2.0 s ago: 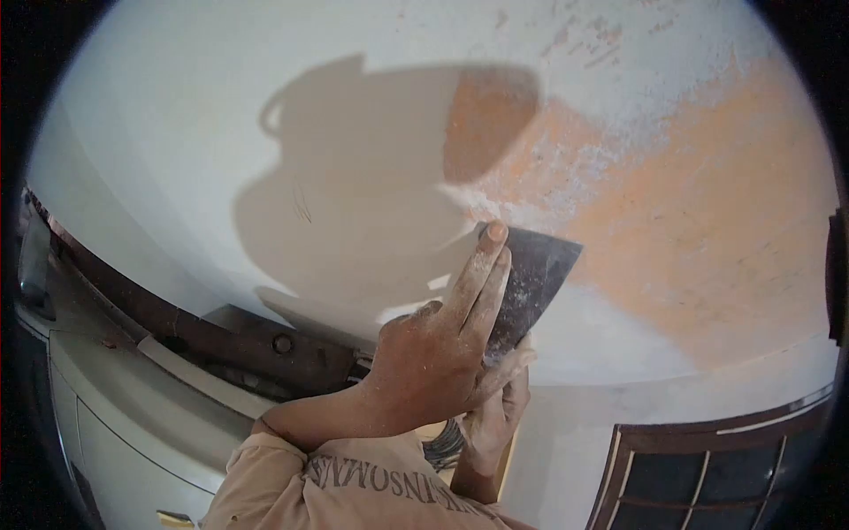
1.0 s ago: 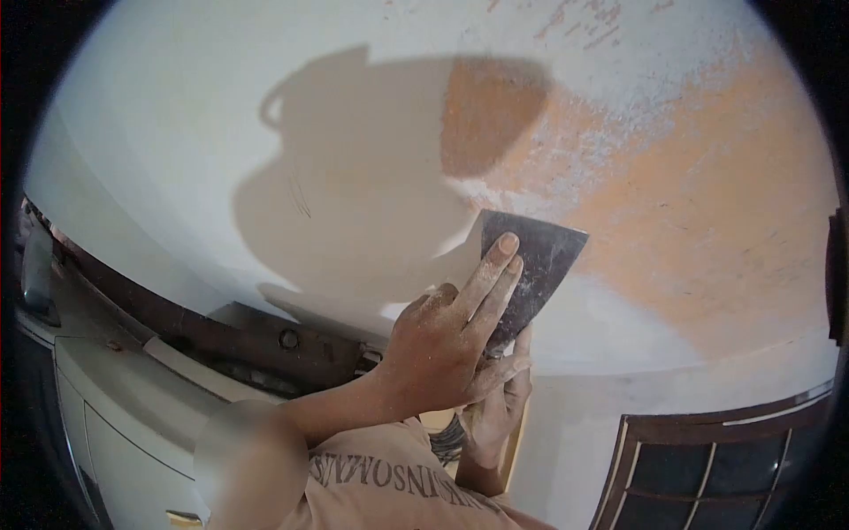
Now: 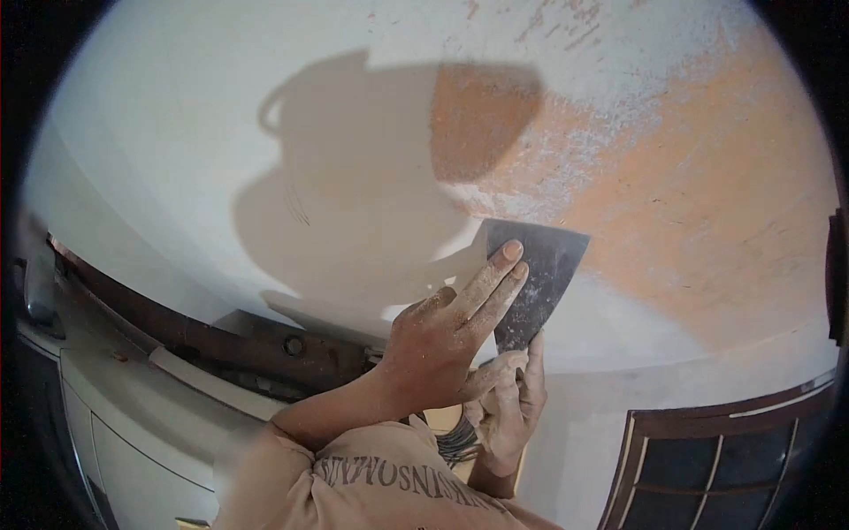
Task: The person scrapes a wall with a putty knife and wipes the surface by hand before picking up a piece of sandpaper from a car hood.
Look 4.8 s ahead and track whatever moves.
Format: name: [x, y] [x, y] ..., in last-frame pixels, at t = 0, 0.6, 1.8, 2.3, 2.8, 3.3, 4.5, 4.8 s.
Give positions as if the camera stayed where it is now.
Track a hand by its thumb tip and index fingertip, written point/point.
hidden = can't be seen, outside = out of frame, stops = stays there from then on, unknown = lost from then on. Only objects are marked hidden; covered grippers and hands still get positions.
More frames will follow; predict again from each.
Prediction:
metal putty knife: [528, 298] [508, 291] [541, 286] [524, 292] [515, 285] [519, 295] [504, 296] [512, 288]
left hand: [514, 352]/[510, 266] [504, 352]/[499, 264] [530, 345]/[528, 252] [507, 344]/[517, 254] [498, 339]/[509, 242] [500, 352]/[509, 263] [471, 348]/[473, 254] [479, 340]/[482, 250]
right hand: [503, 372]/[529, 328] [484, 367]/[516, 324] [513, 369]/[537, 326] [496, 373]/[530, 327] [490, 373]/[526, 331] [495, 373]/[524, 321] [478, 379]/[512, 335] [486, 364]/[520, 318]

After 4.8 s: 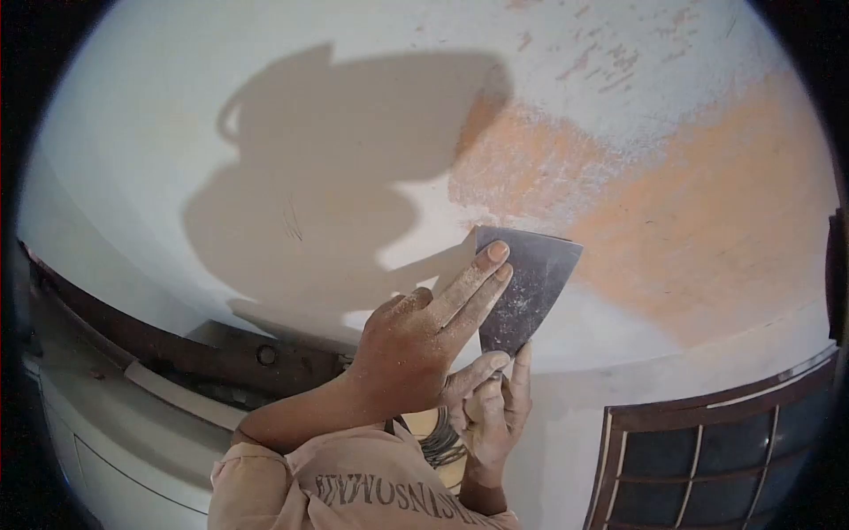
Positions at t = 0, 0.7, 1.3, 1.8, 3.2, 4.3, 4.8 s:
metal putty knife: [515, 307] [521, 318] [510, 315] [510, 315] [519, 300] [532, 309] [533, 306]
left hand: [487, 358]/[490, 274] [501, 361]/[500, 282] [487, 355]/[492, 280] [490, 335]/[505, 264] [513, 325]/[538, 248] [540, 341]/[549, 257] [534, 337]/[552, 257]
right hand: [492, 379]/[518, 333] [502, 398]/[519, 352] [485, 388]/[508, 338] [483, 394]/[506, 343] [496, 371]/[502, 316] [497, 385]/[503, 332] [500, 377]/[507, 328]

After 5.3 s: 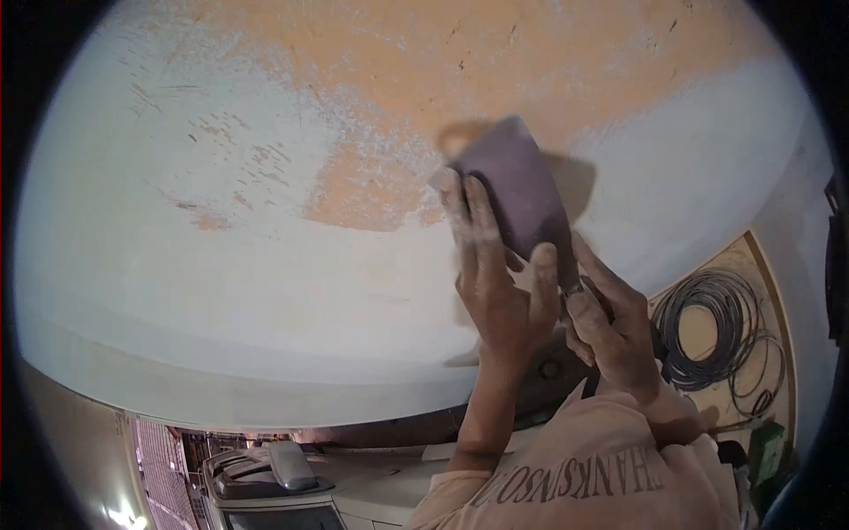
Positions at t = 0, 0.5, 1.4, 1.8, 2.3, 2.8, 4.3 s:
metal putty knife: [529, 220] [533, 216] [540, 223] [518, 221] [515, 225] [529, 222] [554, 220]
left hand: [551, 244]/[476, 187] [538, 241]/[470, 187] [535, 242]/[469, 190] [518, 246]/[450, 193] [517, 249]/[451, 198] [530, 246]/[471, 195] [560, 242]/[494, 183]
right hand: [578, 299]/[565, 239] [583, 298]/[569, 243] [586, 305]/[577, 258] [575, 308]/[563, 252] [565, 304]/[554, 251] [570, 299]/[560, 251] [600, 305]/[587, 253]

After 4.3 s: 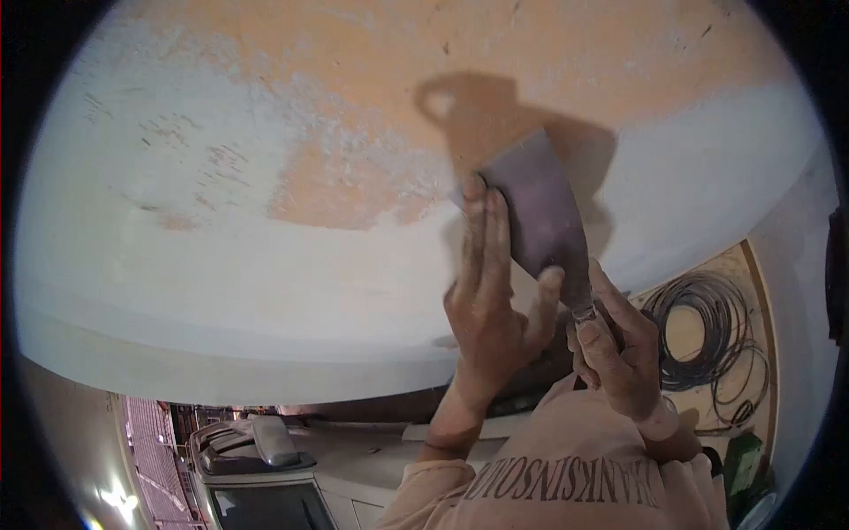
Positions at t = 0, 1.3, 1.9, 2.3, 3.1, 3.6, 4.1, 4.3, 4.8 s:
metal putty knife: [550, 232] [550, 214] [550, 221] [662, 181] [693, 197] [695, 189] [690, 192] [682, 184] [639, 184]
left hand: [554, 259]/[488, 187] [563, 260]/[489, 189] [566, 265]/[484, 193] [400, 246]/[300, 219] [409, 158]/[312, 115] [300, 133]/[173, 94] [558, 303]/[560, 296] [544, 278]/[540, 268] [559, 175]/[564, 169]
right hand: [589, 327]/[582, 267] [596, 310]/[583, 250] [598, 318]/[588, 256] [662, 284]/[671, 214] [684, 281]/[705, 232] [682, 288]/[715, 228] [679, 294]/[713, 231] [679, 296]/[703, 223] [672, 295]/[671, 208]

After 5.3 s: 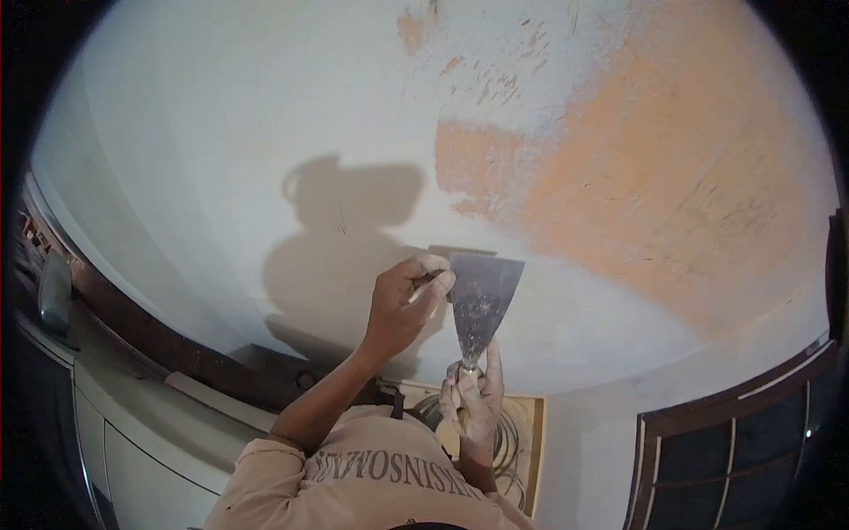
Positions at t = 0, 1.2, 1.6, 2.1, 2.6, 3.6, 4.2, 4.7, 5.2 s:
metal putty knife: [479, 315] [429, 321] [434, 325] [438, 320] [451, 267] [466, 253] [457, 252] [464, 246] [466, 237]
left hand: [445, 278]/[447, 278] [401, 314]/[399, 319] [406, 317]/[405, 324] [386, 321]/[382, 306] [415, 287]/[431, 263] [445, 284]/[458, 240] [390, 267]/[431, 205] [398, 252]/[445, 195] [407, 245]/[446, 191]
right hand: [466, 377]/[487, 337] [436, 378]/[446, 335] [442, 380]/[448, 338] [447, 383]/[456, 337] [440, 350]/[460, 291] [454, 328]/[477, 276] [450, 322]/[473, 271] [455, 323]/[482, 276] [450, 320]/[483, 274]

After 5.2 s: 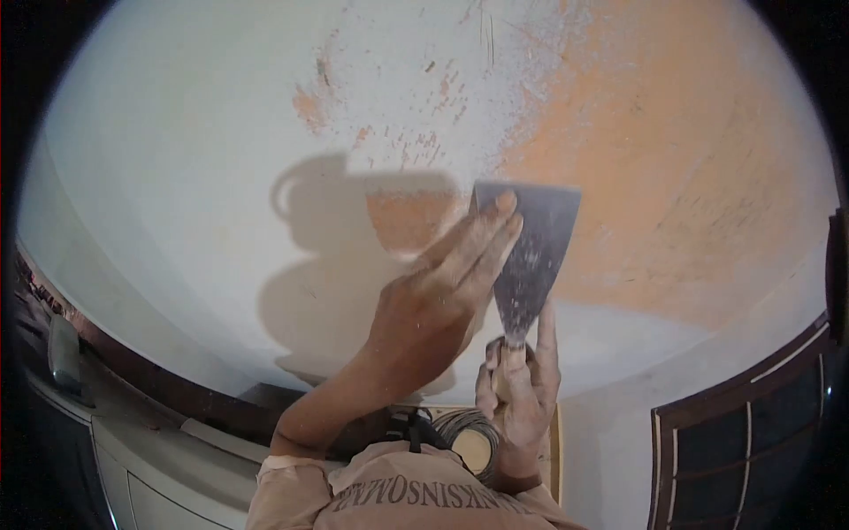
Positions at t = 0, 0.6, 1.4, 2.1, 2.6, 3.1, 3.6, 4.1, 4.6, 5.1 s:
metal putty knife: [525, 273] [521, 282] [491, 275] [490, 281] [494, 292] [494, 288] [487, 279] [498, 267] [501, 273] [499, 289]
left hand: [467, 286]/[508, 229] [463, 287]/[506, 229] [425, 289]/[466, 215] [428, 283]/[463, 228] [429, 291]/[475, 235] [431, 292]/[474, 232] [440, 280]/[470, 224] [445, 274]/[479, 218] [444, 275]/[482, 219] [434, 285]/[475, 221]
right hand: [516, 356]/[536, 305] [511, 356]/[535, 305] [492, 354]/[511, 301] [483, 356]/[514, 302] [486, 368]/[514, 315] [480, 357]/[518, 303] [476, 351]/[512, 300] [489, 346]/[518, 294] [490, 351]/[519, 297] [492, 364]/[522, 310]

